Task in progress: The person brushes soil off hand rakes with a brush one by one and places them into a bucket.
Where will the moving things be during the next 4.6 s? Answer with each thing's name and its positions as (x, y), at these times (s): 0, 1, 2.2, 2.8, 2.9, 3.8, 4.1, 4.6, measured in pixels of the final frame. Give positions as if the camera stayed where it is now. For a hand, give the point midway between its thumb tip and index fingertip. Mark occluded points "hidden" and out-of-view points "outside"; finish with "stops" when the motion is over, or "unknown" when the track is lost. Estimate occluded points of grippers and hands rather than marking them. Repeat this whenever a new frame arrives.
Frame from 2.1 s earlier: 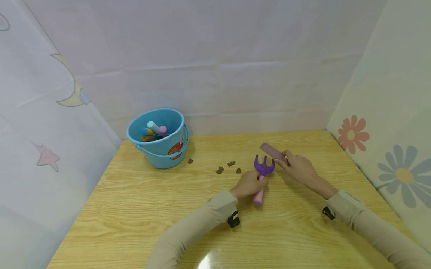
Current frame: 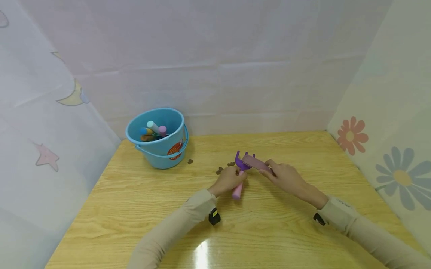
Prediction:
purple hand rake with pink handle: (242, 173) (240, 173) (238, 172) (233, 168) (231, 167) (221, 160) (215, 159) (210, 156)
mauve brush with white bristles: (261, 166) (262, 165) (268, 163) stops
left hand: (249, 178) (247, 179) (244, 177) (239, 174) (239, 173) (226, 166) (220, 164) (217, 162)
right hand: (268, 170) (270, 169) (275, 168) (276, 168) (276, 168) stops

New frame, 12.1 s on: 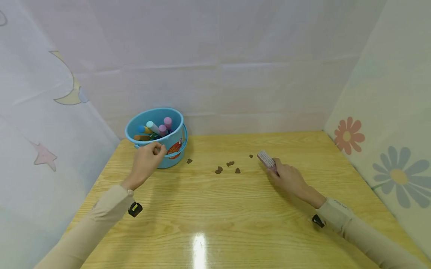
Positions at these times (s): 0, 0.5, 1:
mauve brush with white bristles: (271, 166) (276, 168) (278, 172)
left hand: (167, 150) (178, 159) (185, 165)
right hand: (276, 166) (281, 170) (284, 172)

